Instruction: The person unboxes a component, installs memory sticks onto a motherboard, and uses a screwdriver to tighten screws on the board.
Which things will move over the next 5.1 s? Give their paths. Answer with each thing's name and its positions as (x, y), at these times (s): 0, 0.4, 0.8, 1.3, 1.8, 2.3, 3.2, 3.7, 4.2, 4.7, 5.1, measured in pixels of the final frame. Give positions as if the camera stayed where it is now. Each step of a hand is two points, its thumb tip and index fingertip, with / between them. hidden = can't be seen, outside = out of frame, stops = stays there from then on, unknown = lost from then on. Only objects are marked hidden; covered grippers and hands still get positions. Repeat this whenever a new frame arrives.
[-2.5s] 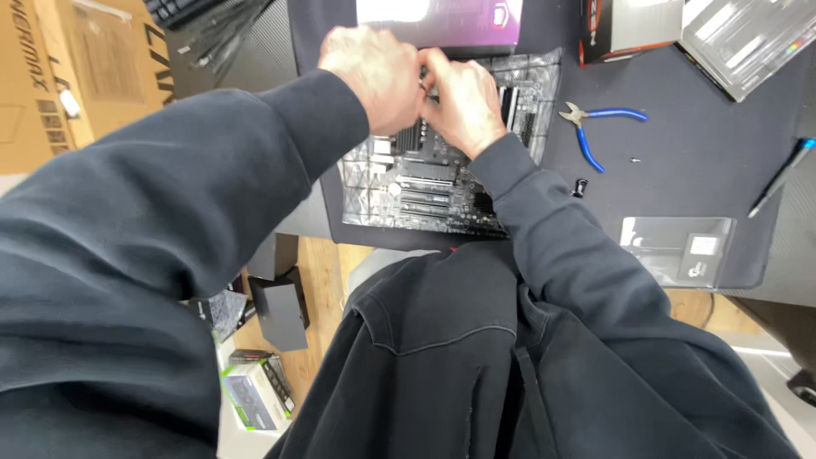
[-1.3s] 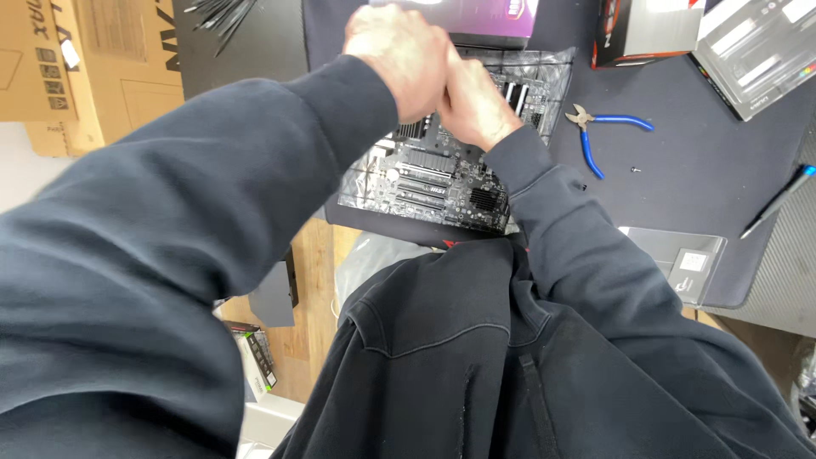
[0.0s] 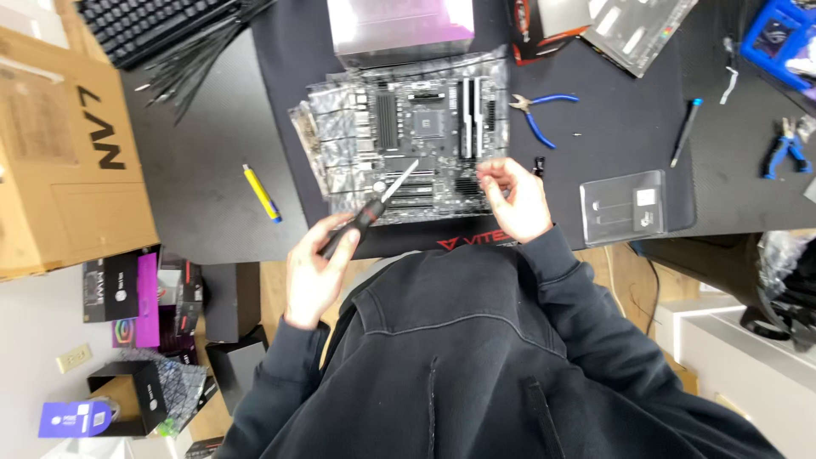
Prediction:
black and orange screwdriver: (366, 214) (388, 114) (410, 88) (412, 89) (426, 84) (440, 80) hidden hidden hidden hidden hidden
left hand: (355, 232)/(352, 213) (383, 124)/(375, 109) (412, 97)/(400, 73) (411, 96)/(399, 71) (441, 71)/(438, 67) (428, 67)/(422, 50) (432, 102)/(424, 101) (457, 67)/(429, 83) (449, 93)/(437, 98) (463, 74)/(442, 83) (461, 84)/(437, 85)
right hand: (486, 178)/(480, 168) (490, 193)/(485, 188) (519, 210)/(510, 209) (522, 208)/(509, 209) (511, 205)/(499, 209) (533, 212)/(519, 211) (436, 92)/(445, 93) (433, 102)/(439, 99) (456, 96)/(428, 78) (461, 87)/(444, 72) (454, 85)/(446, 77)

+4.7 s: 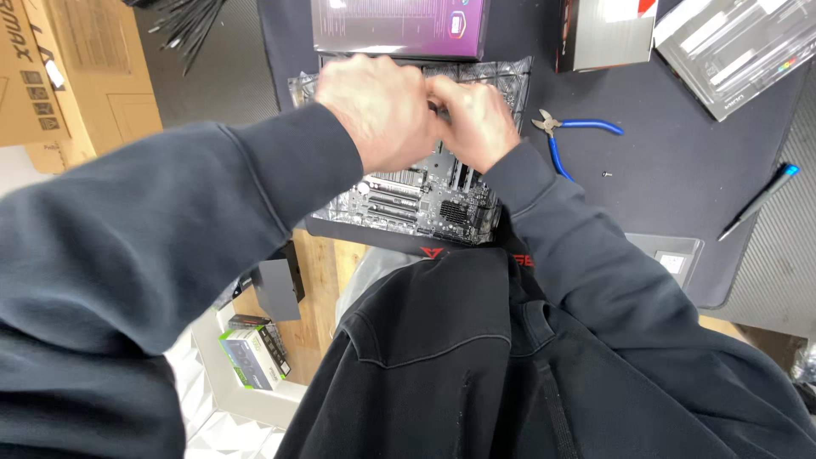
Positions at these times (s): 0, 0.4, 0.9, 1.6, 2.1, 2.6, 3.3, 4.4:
black and orange screwdriver: hidden hidden hidden hidden (391, 103) (286, 262) (251, 260) (258, 242)
black plastic cooler bracket: hidden hidden hidden hidden hidden (424, 97) (408, 99) (544, 271)
left hand: (422, 122)/(407, 118) (422, 130)/(402, 118) (419, 126)/(413, 121) (430, 115)/(424, 107) (370, 123)/(340, 131) (263, 293)/(272, 270) (231, 287)/(244, 264) (240, 267)/(247, 246)
right hand: (445, 112)/(423, 94) (432, 113)/(421, 105) (445, 105)/(431, 95) (443, 103)/(439, 100) (476, 129)/(464, 91) (428, 99)/(443, 85) (413, 104)/(423, 97) (555, 261)/(563, 256)

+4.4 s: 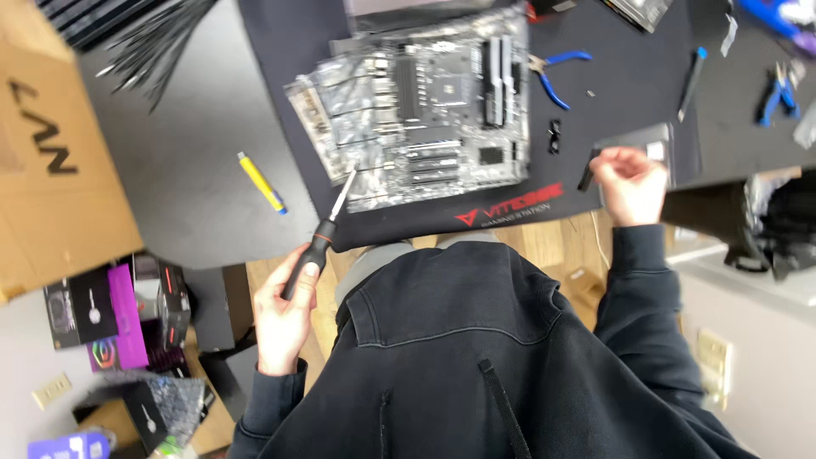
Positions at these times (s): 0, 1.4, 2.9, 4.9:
black and orange screwdriver: (323, 235) (518, 259) (593, 222) (565, 132)
black plastic cooler bracket: (589, 170) (582, 87) (637, 61) (637, 61)
black plastic cooler bracket: (555, 135) (581, 87) (605, 62) (605, 62)
left hand: (312, 267)/(307, 247) (532, 295)/(511, 275) (598, 252)/(593, 222) (431, 282)/(432, 277)
right hand: (592, 159)/(596, 153) (553, 126)/(556, 107) (629, 129)/(623, 131) (563, 1)/outside

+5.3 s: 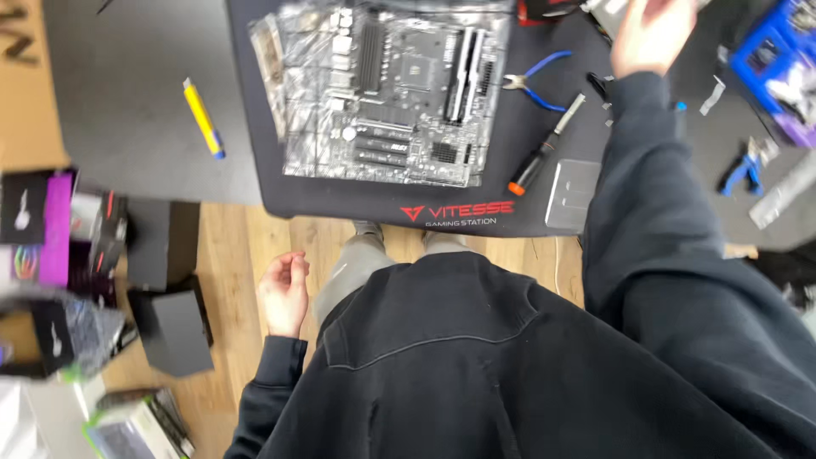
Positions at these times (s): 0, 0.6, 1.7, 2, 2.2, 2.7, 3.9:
black plastic cooler bracket: (636, 87) (636, 87) (636, 87) (636, 87) (636, 87) (630, 72) (655, 95)
left hand: (298, 254)/(302, 253) (296, 249)/(299, 248) (449, 212)/(450, 210) (577, 91)/(583, 72) (580, 45)/(596, 18) (613, 54)/(632, 48) (593, 79)/(601, 73)
right hand: (647, 31)/(647, 30) (579, 101)/(583, 104) (597, 115)/(610, 106) (623, 144)/(650, 126) (617, 129)/(657, 102) (606, 101)/(633, 82) (650, 111)/(647, 104)

